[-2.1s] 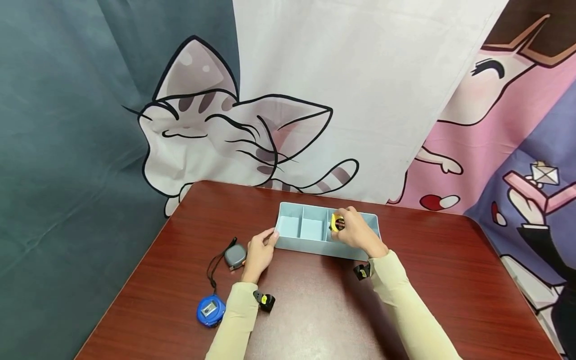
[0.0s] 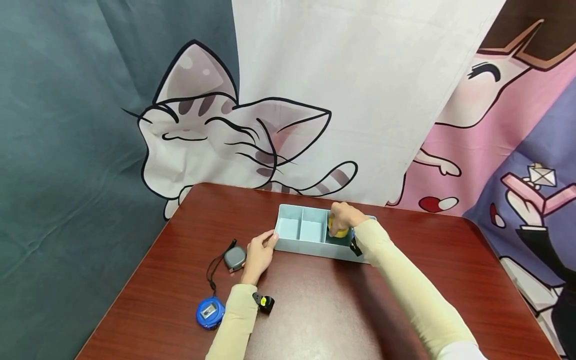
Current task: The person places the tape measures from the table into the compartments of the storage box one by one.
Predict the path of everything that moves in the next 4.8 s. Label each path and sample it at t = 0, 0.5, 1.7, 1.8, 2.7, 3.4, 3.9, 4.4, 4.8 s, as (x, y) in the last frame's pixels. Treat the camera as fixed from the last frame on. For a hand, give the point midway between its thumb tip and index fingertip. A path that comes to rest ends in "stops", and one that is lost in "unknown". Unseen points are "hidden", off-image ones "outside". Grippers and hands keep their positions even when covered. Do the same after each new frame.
right hand: (330, 230) (331, 235) (331, 235) (332, 235) (347, 231) (376, 235) (378, 240) stops

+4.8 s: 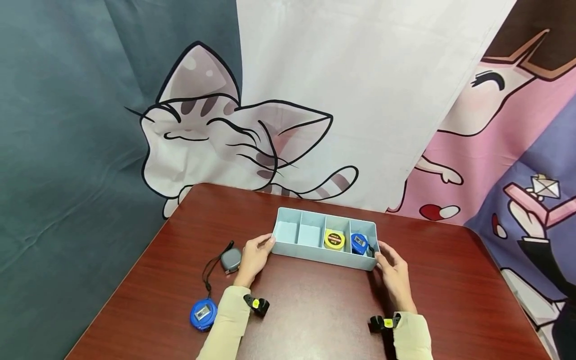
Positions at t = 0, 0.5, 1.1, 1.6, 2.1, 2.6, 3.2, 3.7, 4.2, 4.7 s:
left hand: (272, 237) (271, 236) (249, 250) (234, 262) (240, 264) (238, 264) (240, 263) (240, 262) (239, 259) (241, 255)

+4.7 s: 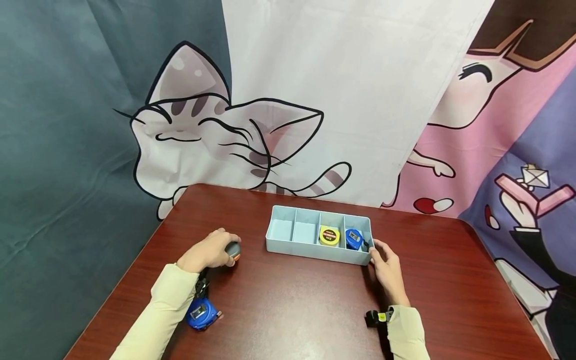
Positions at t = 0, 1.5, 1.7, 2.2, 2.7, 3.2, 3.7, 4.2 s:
gray tape measure: (231, 250) (259, 233) (264, 232) (279, 225) (294, 220) (300, 218) (310, 216) (316, 219)
left hand: (235, 254) (262, 238) (267, 236) (280, 230) (297, 224) (301, 223) (313, 222) (317, 227)

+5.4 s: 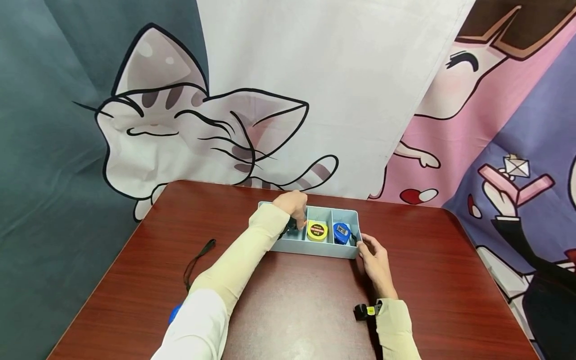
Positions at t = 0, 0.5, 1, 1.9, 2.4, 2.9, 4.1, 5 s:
left hand: (300, 224) (300, 223) (301, 223) (300, 225) (301, 223) (300, 212) (248, 251) (203, 308)

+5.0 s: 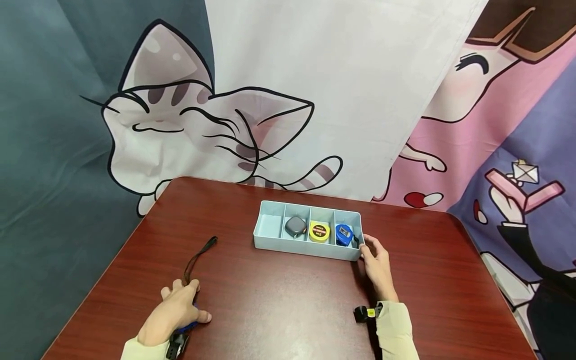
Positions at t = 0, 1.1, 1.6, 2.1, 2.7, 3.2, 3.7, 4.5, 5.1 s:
blue tape measure with black strap: (187, 317) (199, 299) (195, 293) (196, 283) (202, 273) (205, 260) (213, 251) (226, 229) (239, 211)
left hand: (204, 305) (205, 303) (203, 297) (204, 289) (209, 279) (213, 266) (219, 258) (235, 234) (247, 217)

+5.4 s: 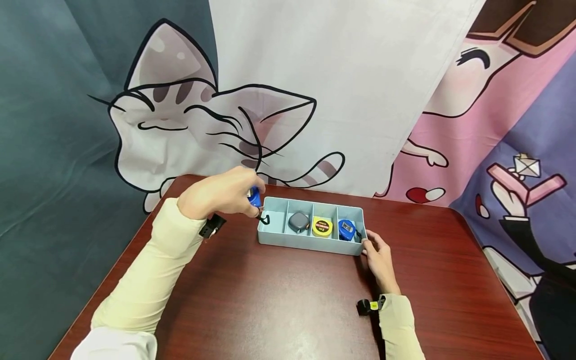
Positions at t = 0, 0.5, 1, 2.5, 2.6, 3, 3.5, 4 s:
blue tape measure with black strap: (253, 198) (260, 199) (267, 204) (283, 214) (284, 214) (287, 210) (281, 217) (279, 221)
left hand: (258, 206) (264, 207) (272, 207) (283, 222) (285, 222) (292, 215) (283, 223) (281, 219)

